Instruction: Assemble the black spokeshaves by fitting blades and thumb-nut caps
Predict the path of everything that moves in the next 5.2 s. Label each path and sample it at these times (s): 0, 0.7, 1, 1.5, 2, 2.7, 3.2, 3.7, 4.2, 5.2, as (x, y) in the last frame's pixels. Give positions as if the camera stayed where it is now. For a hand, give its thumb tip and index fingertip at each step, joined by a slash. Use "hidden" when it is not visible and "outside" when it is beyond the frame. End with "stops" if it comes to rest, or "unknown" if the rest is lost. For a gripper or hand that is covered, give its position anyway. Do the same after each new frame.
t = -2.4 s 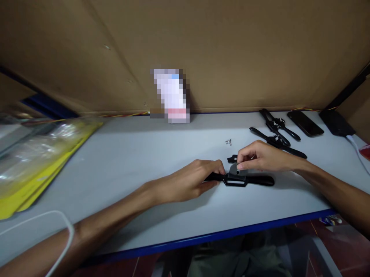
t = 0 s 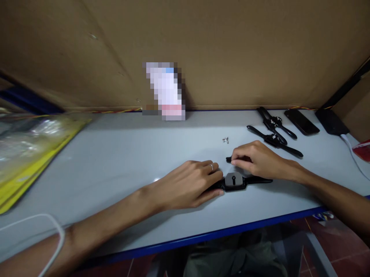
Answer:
black blade cap: (230, 160) (234, 160) (233, 159) (235, 160) (234, 179) (235, 181) stops
silver thumb screw: (225, 140) (238, 143) (240, 144) (243, 144) (245, 145) (245, 145) (246, 146) (249, 145) (234, 174) (233, 175)
right hand: (233, 161)/(236, 167) (243, 144)/(239, 148) (233, 164)/(237, 159) (238, 160)/(238, 157) (238, 175)/(240, 179) (250, 145)/(242, 142) (250, 146)/(246, 149) (249, 146)/(249, 149) (236, 171)/(238, 175) (233, 176)/(233, 181)

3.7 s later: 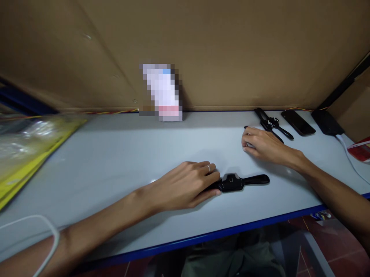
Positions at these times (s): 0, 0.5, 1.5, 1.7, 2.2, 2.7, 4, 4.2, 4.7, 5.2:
silver thumb screw: (246, 145) (231, 174) (230, 175) (230, 176) hidden hidden hidden hidden hidden (229, 175)
right hand: (246, 147)/(246, 149) (233, 172)/(235, 176) (230, 177)/(230, 182) (231, 176)/(233, 180) (231, 173)/(233, 175) (229, 175)/(232, 179) (230, 175)/(241, 183) (228, 183)/(241, 190) (229, 175)/(239, 181) (239, 168)/(240, 170)

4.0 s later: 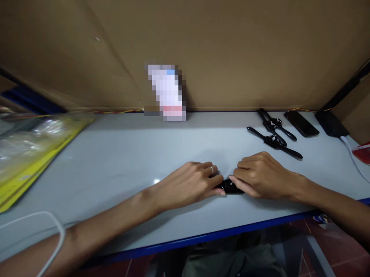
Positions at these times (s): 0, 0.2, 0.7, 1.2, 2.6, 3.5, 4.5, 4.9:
black spokeshave: (232, 188) (229, 186) (232, 186) (233, 180) (231, 176) stops
black blade cap: (231, 185) (228, 183) (230, 184) (233, 178) (230, 174) stops
left hand: (226, 192)/(212, 185) (226, 191)/(212, 185) (225, 190)/(213, 184) (223, 187)/(210, 183) (221, 182)/(223, 168) (221, 183)/(219, 169) (219, 180)/(214, 177) (220, 181)/(214, 176)
right hand: (233, 176)/(243, 184) (230, 184)/(244, 191) (232, 176)/(241, 182) (242, 169)/(243, 170) (249, 172)/(242, 176) stops

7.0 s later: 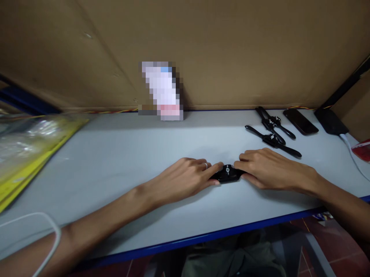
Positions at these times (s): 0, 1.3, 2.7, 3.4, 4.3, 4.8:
left hand: (220, 182)/(219, 168) (219, 181)/(219, 167) (219, 181)/(220, 167) (220, 181)/(219, 168) (219, 181)/(214, 171) (218, 179)/(210, 177)
right hand: (249, 170)/(240, 172) (232, 169)/(230, 169) (241, 163)/(243, 165) (248, 170)/(238, 172) stops

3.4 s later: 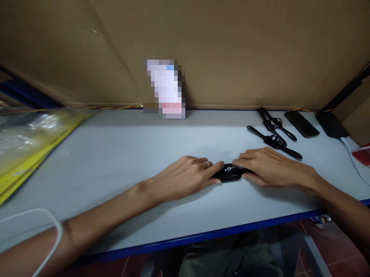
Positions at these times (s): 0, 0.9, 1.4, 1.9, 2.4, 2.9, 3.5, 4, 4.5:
black spokeshave: (230, 173) (230, 173) (230, 173) (230, 173) (230, 173) (230, 173) (227, 174) (225, 172) (218, 149)
black blade cap: (230, 171) (229, 171) (230, 171) (230, 171) (230, 171) (229, 171) (226, 172) (222, 159) (217, 147)
silver thumb screw: (229, 168) (229, 169) (229, 169) (229, 169) (229, 169) (228, 169) hidden hidden (218, 145)
left hand: (220, 180)/(220, 167) (220, 180)/(215, 171) (219, 179)/(211, 176) (219, 180)/(211, 176) (219, 179)/(211, 176) (220, 181)/(215, 171) (222, 180)/(219, 168) (222, 177)/(219, 166) (208, 152)/(207, 142)
right hand: (248, 171)/(238, 172) (248, 170)/(239, 173) (249, 170)/(240, 173) (249, 170)/(239, 173) (249, 169)/(239, 173) (243, 171)/(239, 169) (228, 168)/(231, 168) (229, 165)/(231, 167) (239, 139)/(247, 148)

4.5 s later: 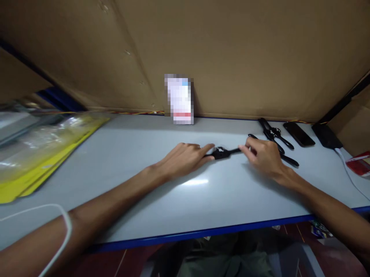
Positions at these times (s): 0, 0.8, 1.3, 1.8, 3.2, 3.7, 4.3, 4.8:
black spokeshave: (221, 154) (206, 140) (205, 141) (205, 141) (205, 139) (205, 139) (207, 138) (225, 138)
black blade cap: (220, 152) (205, 137) (204, 139) (204, 139) (205, 137) (205, 137) (206, 137) (224, 137)
silver thumb screw: (221, 150) (204, 135) (203, 136) (203, 136) (204, 135) (204, 135) (205, 135) (223, 135)
black spokeshave: (276, 132) (276, 132) (276, 132) (276, 132) hidden (268, 128) (236, 177) (228, 173)
left hand: (212, 156)/(211, 147) (197, 144)/(197, 140) (197, 144)/(197, 142) (197, 144)/(196, 142) (197, 144)/(197, 140) (198, 145)/(196, 143) (198, 148)/(198, 142) (208, 151)/(212, 125)
right hand: (241, 146)/(247, 153) (241, 171)/(231, 174) (223, 211)/(225, 212) (236, 187)/(228, 193) unknown

